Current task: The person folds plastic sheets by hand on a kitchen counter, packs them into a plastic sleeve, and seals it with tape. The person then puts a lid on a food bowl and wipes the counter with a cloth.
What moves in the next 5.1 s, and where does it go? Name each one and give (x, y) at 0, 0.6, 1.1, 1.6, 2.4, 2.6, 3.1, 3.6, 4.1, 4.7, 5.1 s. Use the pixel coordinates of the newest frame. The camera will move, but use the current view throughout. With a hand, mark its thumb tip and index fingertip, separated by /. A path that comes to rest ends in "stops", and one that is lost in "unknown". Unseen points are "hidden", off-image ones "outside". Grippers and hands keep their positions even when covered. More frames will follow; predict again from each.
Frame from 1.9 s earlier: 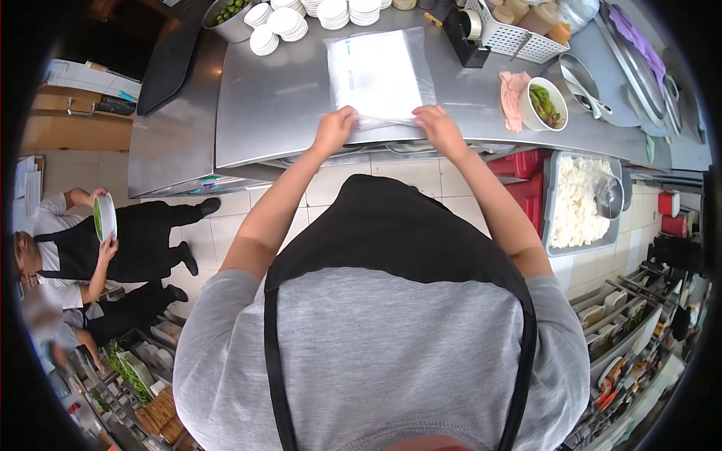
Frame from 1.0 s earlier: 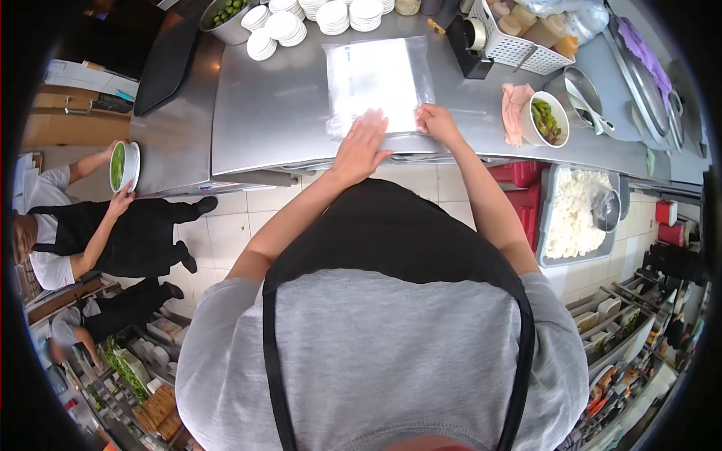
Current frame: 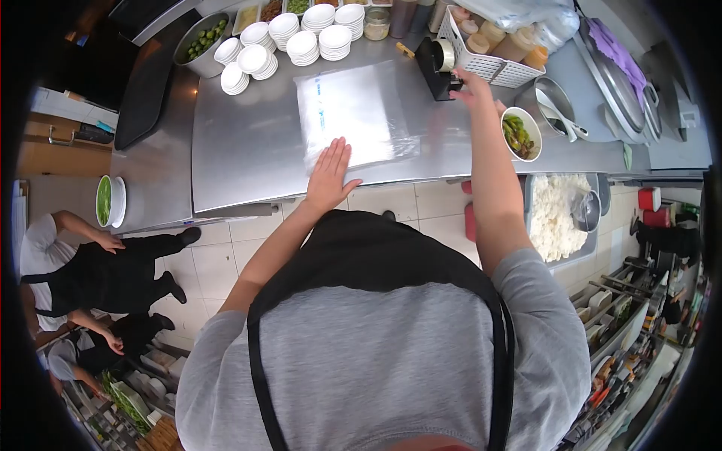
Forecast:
strip of clear tape: hidden (433, 98) (358, 143) (358, 151) hidden hidden hidden hidden hidden hidden hidden
squeeze bottle of brown sauce: (403, 17) (403, 17) (403, 17) (403, 17) (403, 17) (403, 17) (403, 17) outside outside (104, 160) (107, 163)
right hand: (456, 67)/(455, 70) (438, 100)/(438, 105) (363, 142)/(363, 135) (364, 145)/(363, 128) (350, 153)/(350, 125) (356, 144)/(366, 116) (395, 4)/outside outside outside (97, 171)/(86, 158) (101, 175)/(93, 177)

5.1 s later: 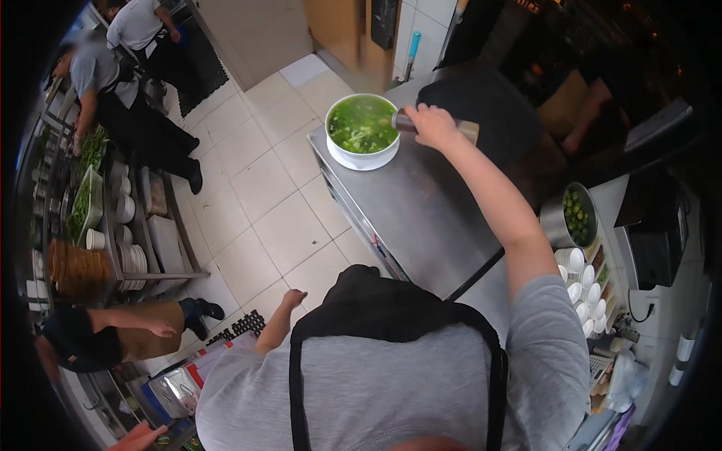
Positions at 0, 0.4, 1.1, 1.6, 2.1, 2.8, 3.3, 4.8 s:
squeeze bottle of brown sauce: (434, 126) (434, 149) (602, 350) (611, 351) (611, 349) hidden hidden hidden
pink cloth: (553, 413) (553, 413) (553, 413) (553, 413) (546, 419) (577, 401) (510, 307) (367, 177)
white bowl of green soup on a plate: (362, 129) (362, 129) (362, 129) (362, 129) (362, 129) (362, 129) (362, 129) (415, 152)
left hand: (306, 289)/(301, 292) (311, 263)/(305, 264) (400, 290)/(392, 285) (394, 313)/(387, 304) (416, 314)/(409, 308) (441, 339)/(430, 338) (514, 310)/(514, 308) (372, 154)/(371, 157)
right hand: (423, 128)/(413, 108) (435, 164)/(439, 133) (609, 344)/(622, 340) (620, 345)/(623, 353) (577, 406)/(577, 406) (587, 410)/(590, 406) (548, 319)/(547, 312) (435, 182)/(434, 180)

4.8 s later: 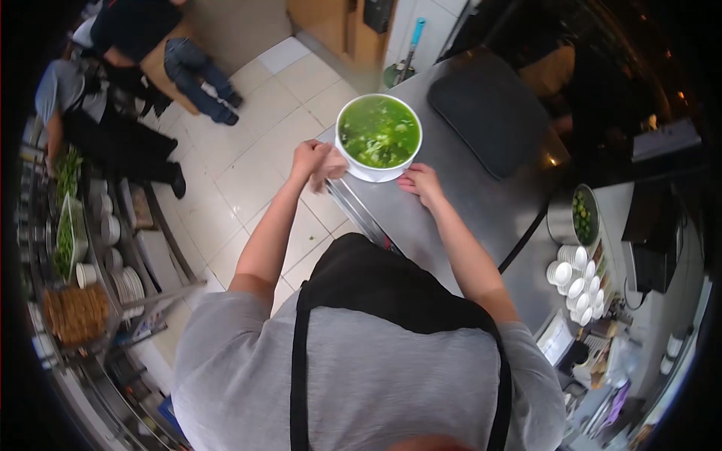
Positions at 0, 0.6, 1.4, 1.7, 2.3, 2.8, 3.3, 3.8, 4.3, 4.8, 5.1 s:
pink cloth: (328, 168) (327, 163) (336, 169) (337, 169) (333, 175) (327, 213) (365, 226) (368, 247) (372, 250) (401, 254) (464, 279)
white bowl of green soup on a plate: (378, 135) (379, 138) (390, 147) stops
left hand: (327, 144)/(327, 147) (334, 142)/(332, 142) (346, 145)/(343, 146) (348, 142)/(345, 144) (342, 151)/(340, 154) (343, 204)/(341, 199) (354, 208)/(354, 205) (364, 235)/(364, 233) (369, 242)/(370, 240) (379, 246)/(384, 244) (395, 271)/(396, 269)
right hand: (406, 167)/(405, 165) (401, 169)/(402, 168) (412, 184)/(413, 183) (412, 186)/(414, 186) (412, 188)/(413, 187) (392, 217)/(390, 212) (373, 226)/(363, 216) (371, 247)/(368, 230) (375, 254)/(374, 238) (404, 267)/(411, 253) (474, 307)/(485, 293)

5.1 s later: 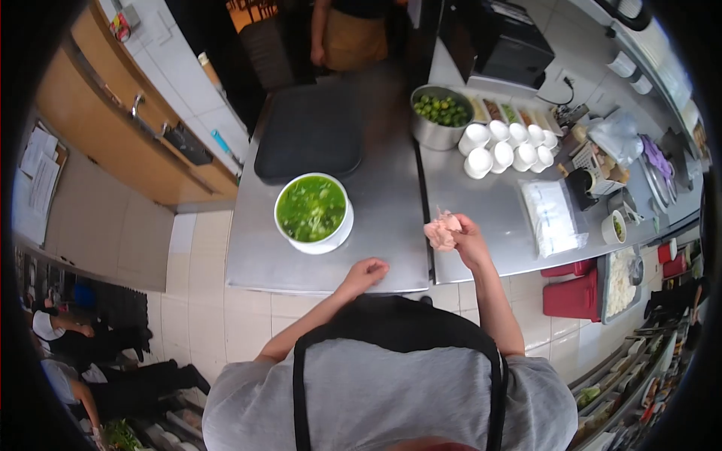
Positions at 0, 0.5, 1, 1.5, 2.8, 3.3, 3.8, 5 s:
pink cloth: (441, 231) (530, 205) (565, 164) stops
left hand: (386, 267)/(387, 266) (435, 261)/(432, 261) (428, 268)/(427, 268) (393, 355)/(384, 359) (475, 395)/(466, 399) (477, 377)/(467, 379) (477, 389)/(467, 392) (483, 360)/(475, 357)
right hand: (447, 231)/(443, 217) (559, 204)/(561, 192) (568, 162)/(566, 156) (491, 305)/(486, 304) (519, 259)/(522, 251) (522, 260)/(525, 252) (525, 258)/(528, 251) (543, 261)/(546, 255)

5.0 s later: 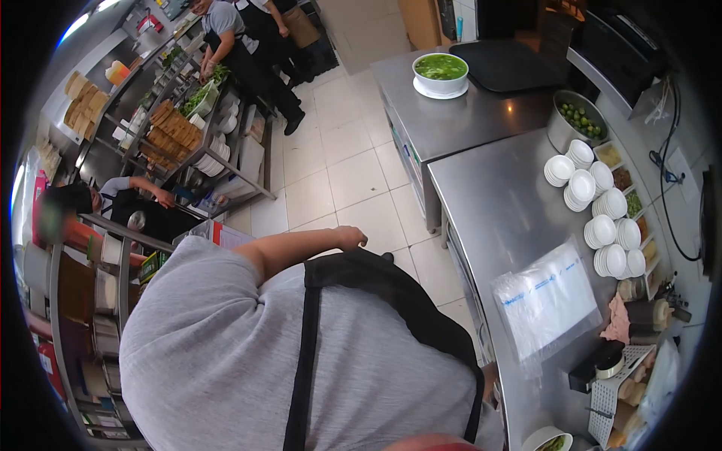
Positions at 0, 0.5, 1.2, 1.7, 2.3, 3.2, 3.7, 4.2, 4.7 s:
paper bowl of stir-fried vegetables: (549, 442) (549, 442) (549, 442) (549, 442) (547, 450) (585, 438) (588, 311) (523, 224) (525, 218)
left hand: (357, 250)/(361, 244) (358, 252)/(358, 245) (384, 252)/(388, 247) (400, 236)/(398, 231) (431, 251)/(426, 245) (426, 245)/(423, 239) (415, 247)/(412, 241) (408, 233)/(404, 228) (409, 220)/(405, 215)
right hand: (494, 364)/(502, 368) (494, 363)/(503, 367) (469, 360)/(478, 360) (442, 383)/(452, 388) outside outside (590, 340)/(588, 334) (537, 243)/(532, 246) (533, 232)/(527, 234)

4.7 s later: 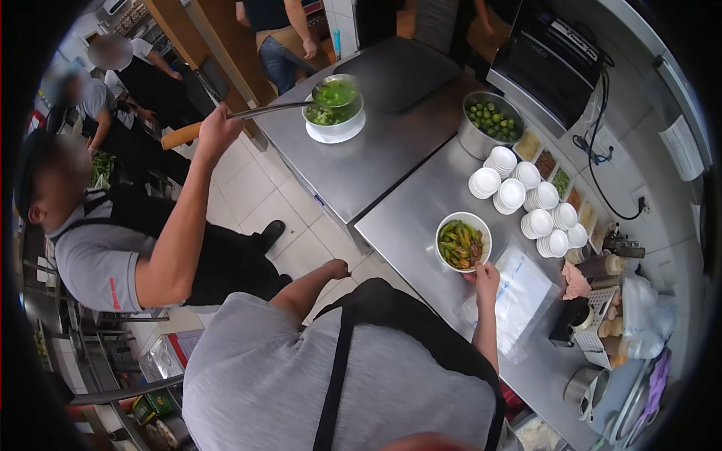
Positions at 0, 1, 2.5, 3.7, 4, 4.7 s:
left hand: (350, 273)/(344, 267) (357, 285)/(348, 282) (456, 219)/(450, 213) (448, 229)/(441, 217) (473, 239)/(472, 235) (496, 303)/(498, 299)
right hand: (478, 259)/(473, 262) (495, 276)/(490, 282) unknown

